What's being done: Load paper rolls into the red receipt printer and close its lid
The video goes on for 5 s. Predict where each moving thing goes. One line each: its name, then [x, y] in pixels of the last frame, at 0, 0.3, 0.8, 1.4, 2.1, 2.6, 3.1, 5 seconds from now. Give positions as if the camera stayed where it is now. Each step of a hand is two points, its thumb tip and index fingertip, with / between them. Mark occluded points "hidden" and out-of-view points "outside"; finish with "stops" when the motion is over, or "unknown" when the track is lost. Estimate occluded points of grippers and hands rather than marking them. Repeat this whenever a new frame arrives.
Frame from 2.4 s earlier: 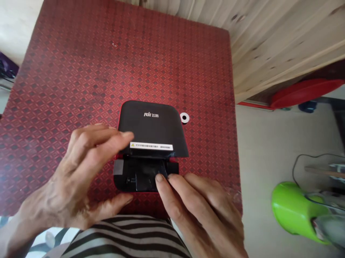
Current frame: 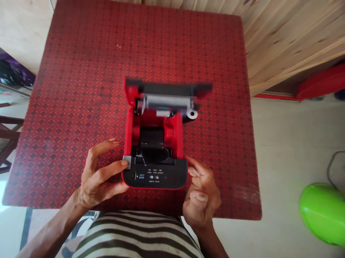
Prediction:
black paper roll with white end: [152, 137] [152, 137] [148, 133] [149, 132] [189, 161] stops
black paper roll with white end: [190, 115] [190, 115] [190, 115] [190, 115] [190, 115] [190, 115] [276, 160] [151, 134]
right hand: [199, 191]/[185, 159] [201, 165]/[200, 157] [153, 130]/[147, 128] [157, 136]/[148, 134] [186, 164]/[187, 156] [188, 123]/[192, 105] [253, 147]/[220, 137] [156, 170]/[148, 166]

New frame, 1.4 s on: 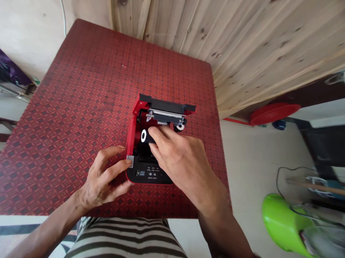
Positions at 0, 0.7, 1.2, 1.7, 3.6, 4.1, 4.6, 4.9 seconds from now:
red and black receipt printer lid: [164, 109] [164, 109] [164, 109] [164, 109] [164, 109] [166, 124] [157, 135] [159, 134]
black paper roll with white end: [151, 136] [179, 164] stops
black paper roll with white end: [180, 128] [180, 128] [180, 128] [235, 156] [151, 138] stops
right hand: [156, 140]/[149, 138] [176, 168]/[177, 160] [178, 133]/[181, 119] [223, 148]/[203, 142] [156, 168]/[150, 164] [163, 174]/[153, 166] [159, 174]/[152, 165] [175, 173]/[174, 166]

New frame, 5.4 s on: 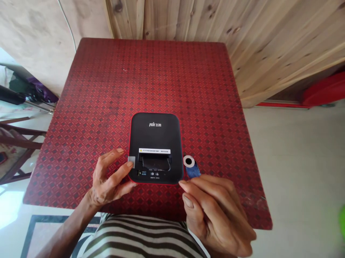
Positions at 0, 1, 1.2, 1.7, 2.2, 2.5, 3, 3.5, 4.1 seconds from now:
black paper roll with white end: [188, 163] [188, 163] [188, 163] [188, 163] [188, 163] [188, 163] [189, 164] [209, 186] [146, 136]
black paper roll with white end: [152, 138] [152, 138] [147, 138] [149, 140] [200, 124] [188, 129] stops
right hand: [190, 187]/[180, 185] [172, 154]/[165, 149] [155, 138]/[147, 137] [151, 142]/[149, 141] [197, 126]/[203, 120] [183, 133]/[186, 126] [193, 165]/[184, 152] [203, 184]/[191, 159] [157, 138]/[149, 138]

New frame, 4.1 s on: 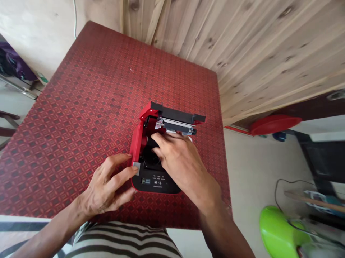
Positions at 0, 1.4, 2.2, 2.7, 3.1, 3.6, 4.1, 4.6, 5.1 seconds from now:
red and black receipt printer lid: [174, 118] [174, 118] [165, 141] [176, 117] stops
black paper roll with white end: [153, 143] [157, 146] [157, 146] [157, 146] [157, 146] [157, 146] [157, 146] [150, 144] [231, 185]
left hand: [132, 184]/[134, 169] [178, 141]/[172, 85] [157, 208]/[163, 161] [140, 198]/[141, 165] [135, 184]/[138, 170] [138, 185]/[134, 169] [135, 184]/[135, 168] [133, 183]/[134, 168] [133, 182]/[134, 168]
right hand: [159, 145]/[150, 143] [174, 185]/[162, 173] [182, 189]/[167, 178] [192, 187]/[202, 178] [185, 184]/[175, 174] [185, 181]/[177, 171] [177, 159]/[171, 154] [154, 142]/[148, 143] [215, 187]/[228, 175]

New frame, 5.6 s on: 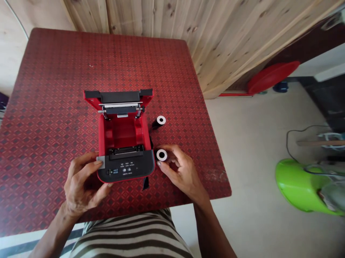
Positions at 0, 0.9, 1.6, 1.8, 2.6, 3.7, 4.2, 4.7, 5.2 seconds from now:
red and black receipt printer lid: [119, 100] [119, 100] [119, 100] [119, 100] [119, 100] [125, 130] stops
black paper roll with white end: [159, 123] [221, 173] [126, 135] [125, 136] [121, 136] stops
right hand: [160, 162]/[158, 153] [183, 161]/[166, 143] [130, 135]/[124, 137] [129, 134]/[125, 138] [129, 161]/[121, 159] [130, 169]/[127, 159] [173, 137]/[166, 140] [167, 137]/[163, 139] [168, 137]/[163, 140]

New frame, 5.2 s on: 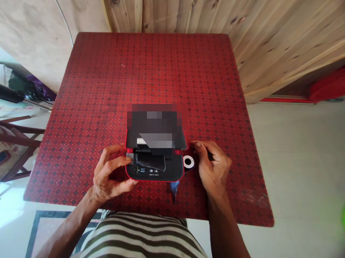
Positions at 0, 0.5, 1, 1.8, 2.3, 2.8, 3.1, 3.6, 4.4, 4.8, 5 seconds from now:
red and black receipt printer lid: [155, 130] [155, 102] [155, 102] [155, 102] [155, 102] [155, 102] [155, 102] [155, 102] [155, 102] [156, 126] [155, 130]
black paper roll with white end: [188, 163] [188, 163] [188, 163] [188, 163] [187, 163] [174, 158] [147, 135] [147, 134] [148, 136] hidden hidden
black paper roll with white end: [150, 135] [150, 135] [148, 132] [188, 126] stops
left hand: [136, 175]/[129, 160] [134, 173]/[130, 160] [132, 173]/[130, 160] [132, 171]/[129, 159] [134, 172]/[129, 158] [133, 174]/[130, 159] [134, 175]/[131, 161] [134, 176]/[132, 161] [139, 119]/[124, 66] [147, 181]/[146, 136] [148, 185]/[147, 145]
right hand: [197, 143]/[190, 144] [163, 145]/[155, 142] [149, 135]/[145, 135] [183, 131]/[185, 124] [188, 169]/[185, 154] [181, 166]/[167, 145] [154, 136]/[145, 136] [153, 134]/[141, 134] [152, 163]/[142, 159] [161, 172]/[147, 164] [162, 171]/[148, 164]

